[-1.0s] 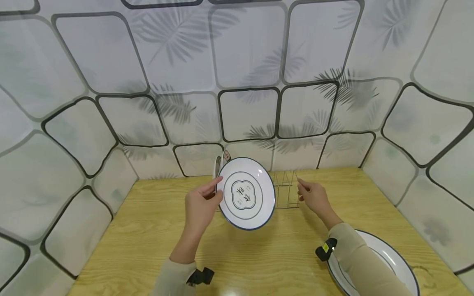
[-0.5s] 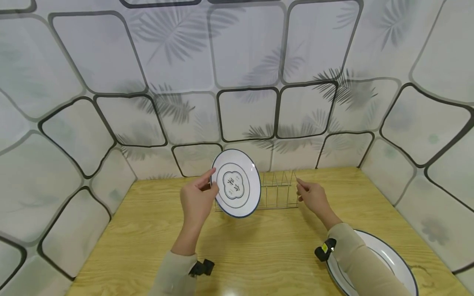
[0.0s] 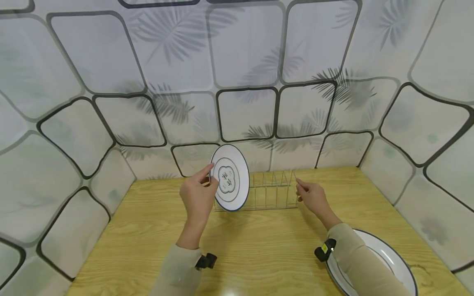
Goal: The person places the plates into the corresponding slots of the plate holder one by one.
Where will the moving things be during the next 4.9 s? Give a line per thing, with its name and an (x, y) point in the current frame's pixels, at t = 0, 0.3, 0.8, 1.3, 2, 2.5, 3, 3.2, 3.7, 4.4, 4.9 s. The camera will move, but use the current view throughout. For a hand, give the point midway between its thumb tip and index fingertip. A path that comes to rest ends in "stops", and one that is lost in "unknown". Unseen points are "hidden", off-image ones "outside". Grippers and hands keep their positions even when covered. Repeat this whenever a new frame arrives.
left hand: (213, 169) (212, 168) (217, 168) (222, 169) (228, 167) (232, 171) (235, 172) (236, 174) (236, 178) (241, 183) (254, 191)

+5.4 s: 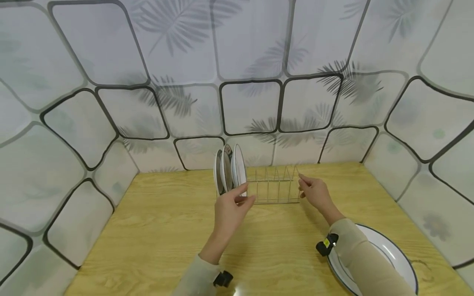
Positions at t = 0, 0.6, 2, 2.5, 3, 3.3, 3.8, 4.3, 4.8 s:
left hand: (252, 190) (233, 188) (212, 188) (216, 189) (218, 190) (218, 190) (218, 192) stops
right hand: (299, 176) (299, 176) (299, 176) (299, 177) (299, 177) (299, 178) (299, 178) (301, 180) (306, 184)

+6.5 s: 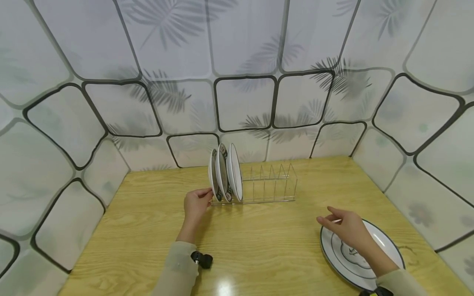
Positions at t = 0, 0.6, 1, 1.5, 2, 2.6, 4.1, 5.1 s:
white plate with blue rim: (363, 256) (363, 256) (363, 256) (365, 254) (364, 248) (361, 238) (340, 196) (331, 195)
right hand: (322, 213) (321, 232) (319, 238) (319, 235) (322, 236) (322, 232) (333, 205) (340, 192)

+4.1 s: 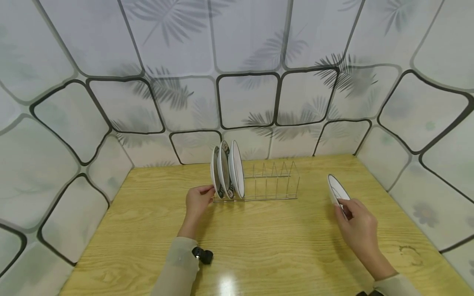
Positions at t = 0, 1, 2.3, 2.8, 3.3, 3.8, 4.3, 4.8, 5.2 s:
white plate with blue rim: (340, 196) (331, 196) (308, 182) (299, 179) (284, 176) (272, 177) (267, 174) (259, 173) (258, 174)
right hand: (335, 204) (342, 191) (323, 174) (313, 171) (298, 167) (285, 169) (280, 167) (269, 166) (265, 165)

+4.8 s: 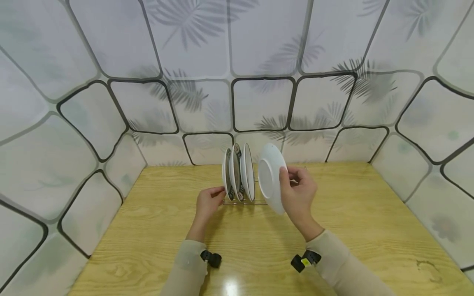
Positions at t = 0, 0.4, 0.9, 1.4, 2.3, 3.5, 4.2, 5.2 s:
white plate with blue rim: (273, 178) (271, 178) (267, 179) (265, 177) (259, 168) (259, 173) stops
metal wire plate rack: (258, 192) (258, 192) (258, 192) (258, 192) (258, 192) (258, 192) (258, 192) (278, 190)
right hand: (283, 170) (278, 169) (273, 170) (271, 170) (258, 180) (278, 173) (310, 174) (309, 182)

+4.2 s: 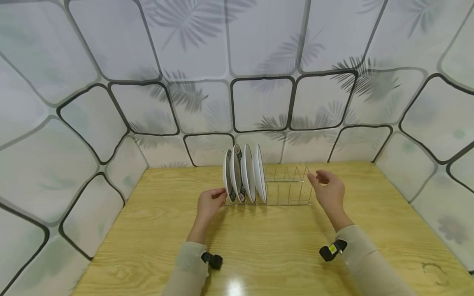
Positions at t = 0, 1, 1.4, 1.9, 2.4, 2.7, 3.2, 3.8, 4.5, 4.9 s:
metal wire plate rack: (271, 188) (272, 189) (271, 191) (270, 194) (269, 196) (271, 197) (272, 200) stops
left hand: (226, 192) (226, 193) (224, 194) (224, 195) (222, 195) (224, 193) (223, 192) (221, 192) (220, 199) (231, 209)
right hand: (311, 174) (310, 183) (310, 185) (311, 186) (310, 187) (312, 189) (311, 192) stops

